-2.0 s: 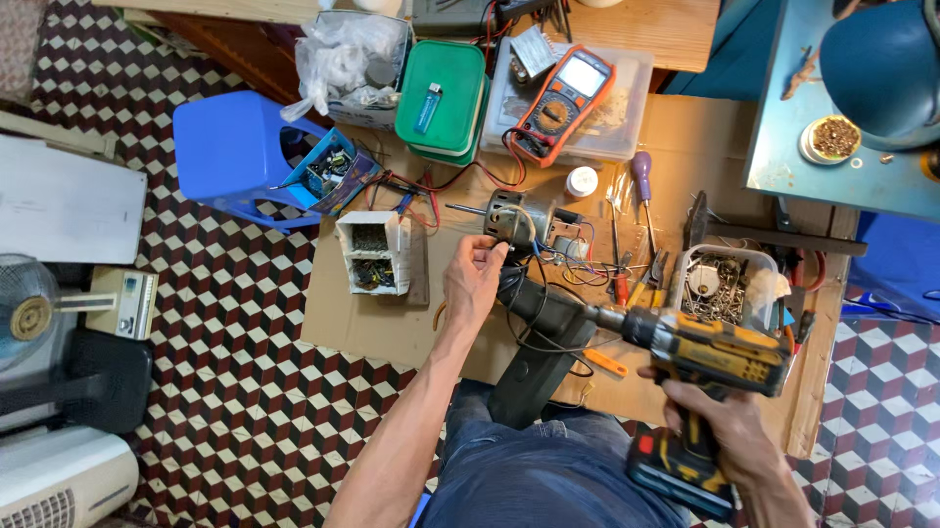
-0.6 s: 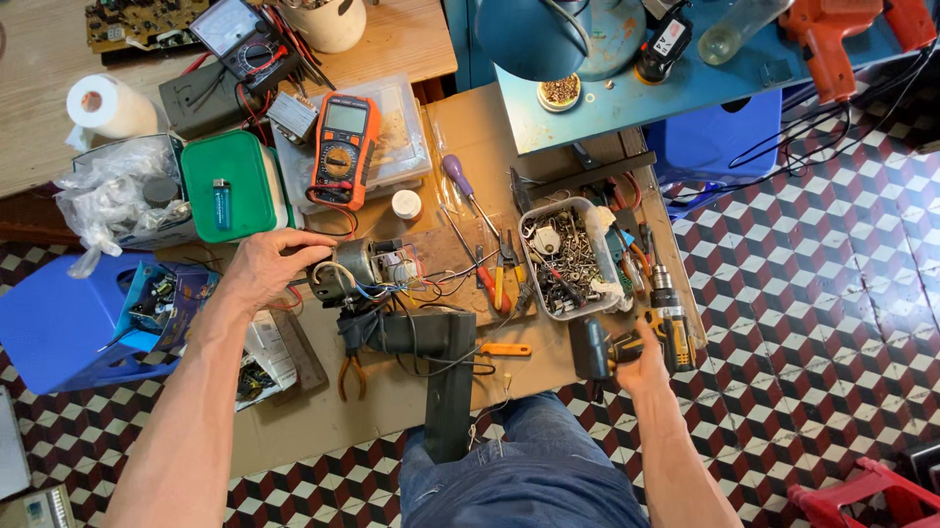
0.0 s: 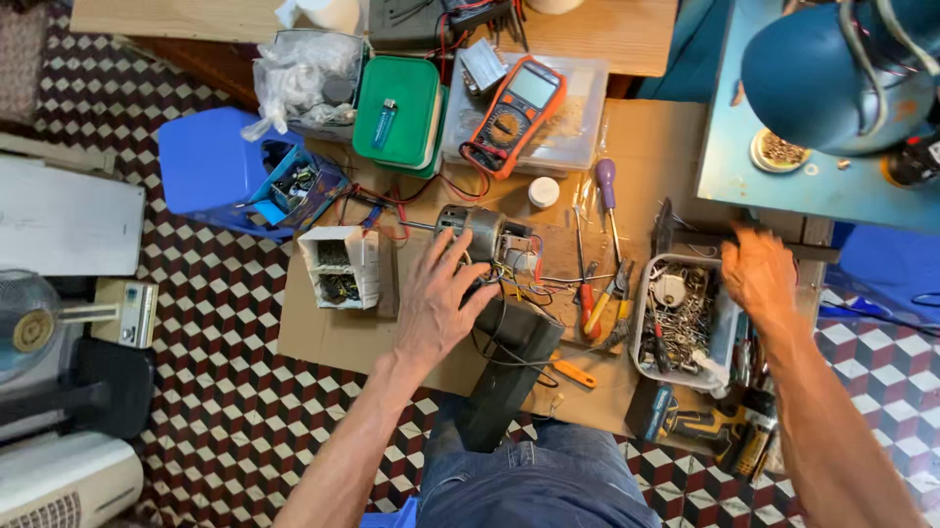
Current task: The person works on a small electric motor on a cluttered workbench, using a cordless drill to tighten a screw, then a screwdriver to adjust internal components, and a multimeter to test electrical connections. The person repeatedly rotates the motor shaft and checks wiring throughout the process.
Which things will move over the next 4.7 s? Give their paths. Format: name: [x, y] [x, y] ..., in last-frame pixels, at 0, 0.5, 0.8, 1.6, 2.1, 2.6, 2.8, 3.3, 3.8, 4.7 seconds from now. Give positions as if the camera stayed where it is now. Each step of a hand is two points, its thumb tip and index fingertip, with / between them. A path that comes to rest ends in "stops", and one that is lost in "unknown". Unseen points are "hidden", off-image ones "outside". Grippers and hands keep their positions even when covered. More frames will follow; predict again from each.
hammer with wooden handle: [714, 239] [738, 242] [785, 266] [604, 253] [583, 239] [665, 258] [682, 278] [690, 298] [689, 309] [577, 213]
electric fan motor on black stand: [477, 238] [483, 243] [494, 243] [519, 237] [522, 235] [522, 238] [520, 240] [522, 239] [525, 239] [518, 238]
left hand: [493, 289]/[482, 263] [425, 295]/[418, 286] [422, 230]/[430, 222] [460, 215]/[478, 223] [472, 218]/[488, 228] [463, 215]/[476, 218] [455, 216]/[468, 218] [456, 215]/[470, 215] [463, 210]/[469, 226] [464, 212]/[472, 221]
right hand: [723, 245]/[732, 225] [723, 253]/[735, 236] [764, 265]/[781, 265] [581, 260]/[577, 225] [560, 246]/[550, 210] [627, 270]/[641, 258] [644, 298]/[658, 277] [650, 314]/[666, 299] [650, 322]/[663, 310] [542, 227]/[574, 233]

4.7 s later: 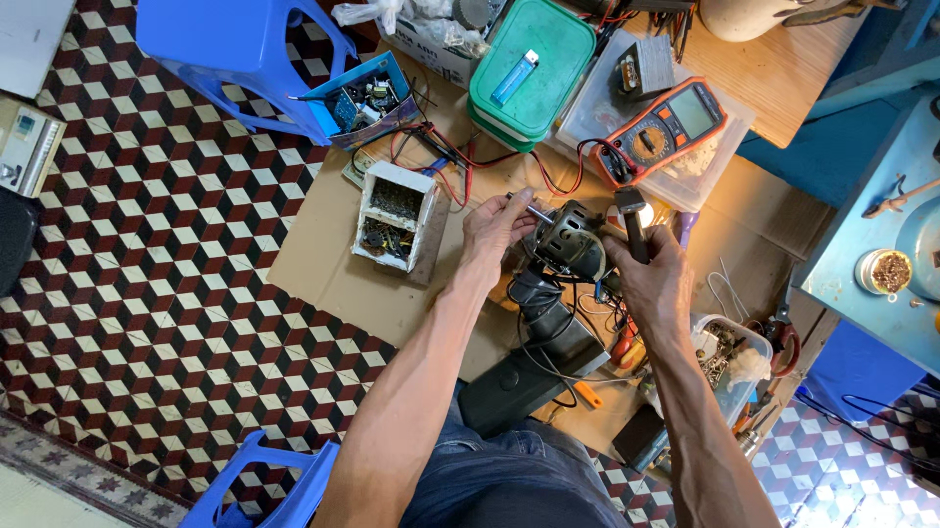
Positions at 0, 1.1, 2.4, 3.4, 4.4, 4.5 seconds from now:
left hand: [528, 193]/[526, 203] [518, 182]/[516, 203] [519, 214]/[500, 174] [508, 214]/[517, 218] [513, 214]/[514, 220] [518, 211]/[525, 215]
right hand: [609, 242]/[634, 259] [608, 246]/[630, 257] [607, 247]/[628, 264] [603, 253]/[622, 268] stops

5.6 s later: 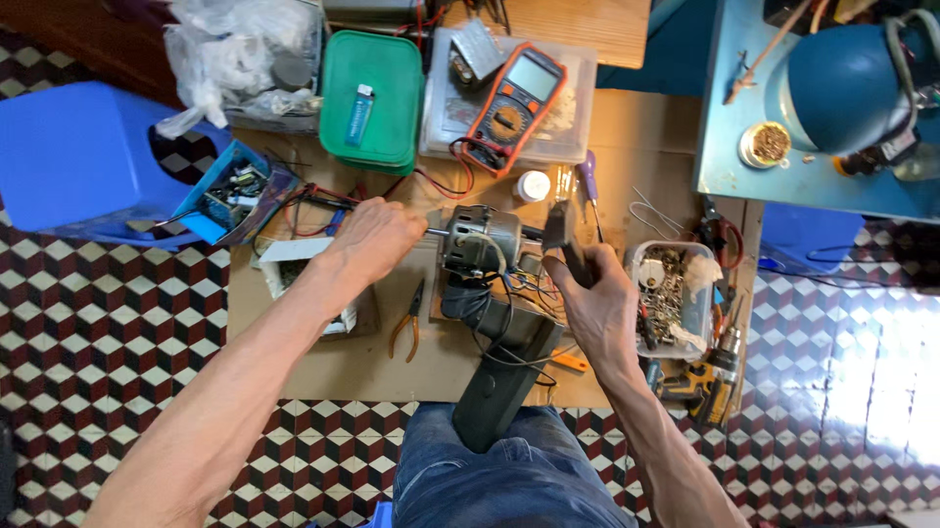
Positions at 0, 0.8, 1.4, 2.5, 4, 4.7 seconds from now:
hammer with wooden handle: [573, 257] [690, 325] stops
electric fan motor on black stand: [483, 242] [472, 233] [518, 237] [520, 241] [519, 244] [495, 244]
left hand: [400, 237]/[402, 241] [384, 229]/[390, 227] [440, 218]/[447, 211] [433, 247]/[435, 196] [442, 227]/[456, 182] [513, 249]/[478, 214]
right hand: [550, 266]/[570, 264] [620, 323]/[628, 311] [538, 432]/[551, 422] [528, 434]/[539, 426] [525, 441]/[537, 433] [594, 197]/[611, 187]

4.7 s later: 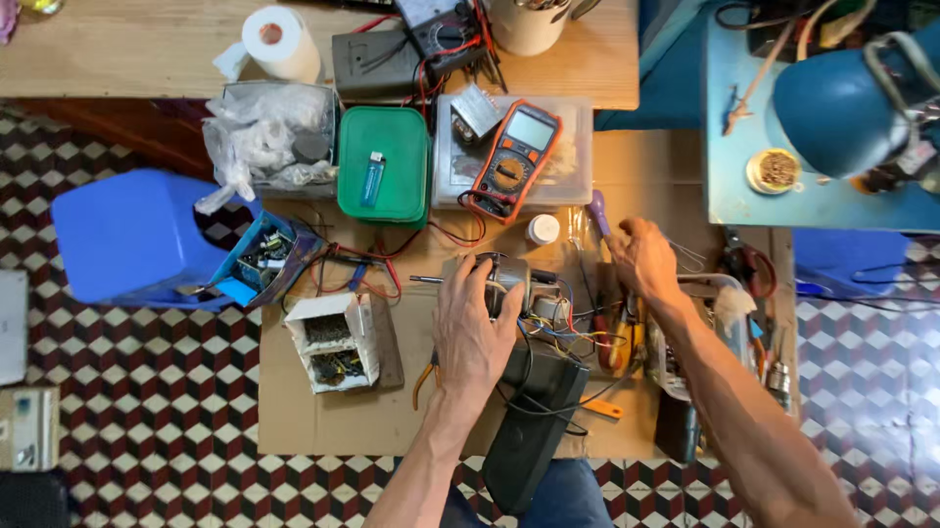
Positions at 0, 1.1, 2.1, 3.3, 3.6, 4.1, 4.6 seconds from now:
purple-handled screwdriver: [602, 223] [604, 311] [543, 279] [540, 276] [535, 271] [543, 271] [544, 275]
electric fan motor on black stand: [504, 287] [484, 276] [458, 287] [457, 290] [457, 291] [459, 291] [465, 292]
left hand: [522, 291]/[486, 260] [508, 288]/[460, 257] [446, 274]/[434, 269] [436, 270]/[432, 269] [438, 267]/[434, 274] [441, 266]/[438, 270] [447, 269]/[446, 270]
right hand: [606, 232]/[622, 220] [624, 325]/[609, 304] [562, 294]/[548, 281] [545, 292]/[535, 262] [545, 291]/[535, 270] [541, 282]/[529, 259] [540, 289]/[526, 274]

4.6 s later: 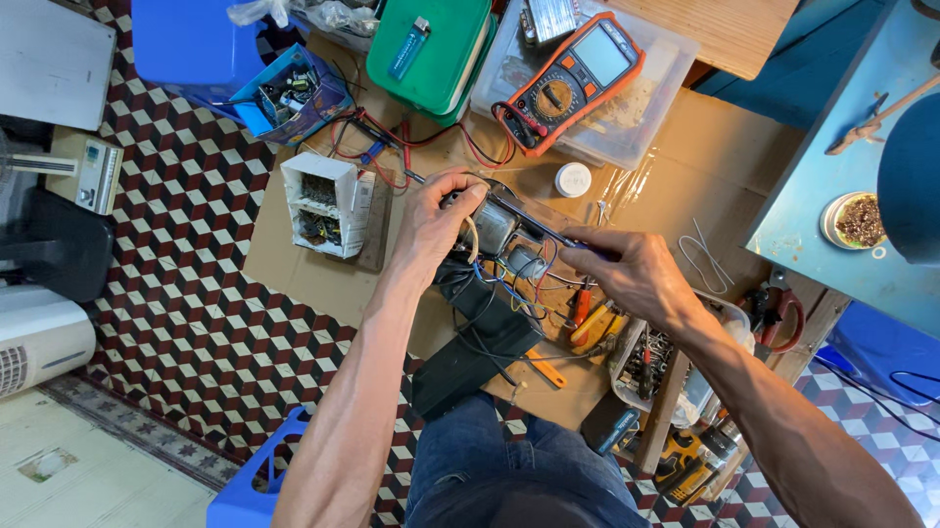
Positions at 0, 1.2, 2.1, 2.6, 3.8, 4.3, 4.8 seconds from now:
purple-handled screwdriver: [573, 243] [560, 239] [640, 321] [642, 390] [574, 315] [558, 289] [555, 292]
electric fan motor on black stand: [491, 223] [491, 219] [520, 213] [557, 223] [534, 208] [511, 192] [507, 194]
left hand: [481, 192]/[481, 191] [483, 185]/[486, 185] [453, 164]/[465, 162] [497, 163]/[494, 179] [490, 233]/[495, 231] [479, 217]/[478, 213] [478, 214]/[478, 214]
right hand: [566, 254]/[561, 232] [568, 253]/[563, 229] [646, 335]/[636, 321] [641, 394]/[641, 372] [570, 330]/[580, 302] [552, 304]/[557, 279] [547, 303]/[552, 277]

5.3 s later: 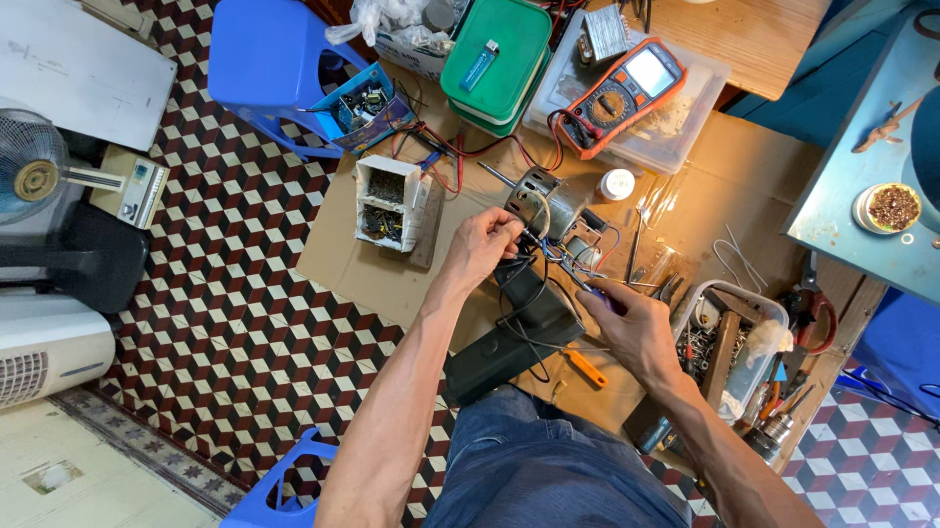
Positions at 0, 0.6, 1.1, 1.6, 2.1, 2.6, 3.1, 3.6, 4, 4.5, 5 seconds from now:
left hand: [518, 225]/[519, 228] [517, 224]/[517, 228] [517, 222]/[517, 226] [517, 222]/[517, 227] [517, 222]/[516, 227] [514, 221]/[514, 225] [514, 222]/[512, 228] [513, 221]/[511, 228] [513, 219]/[510, 225] [510, 221]/[506, 224] [503, 213]/[511, 220]
right hand: [586, 297]/[591, 288] [582, 301]/[602, 293] [583, 299]/[599, 288] [592, 276]/[600, 301] [588, 286]/[594, 288] [582, 291]/[598, 281] [579, 277]/[587, 302] [578, 289]/[592, 288] stops

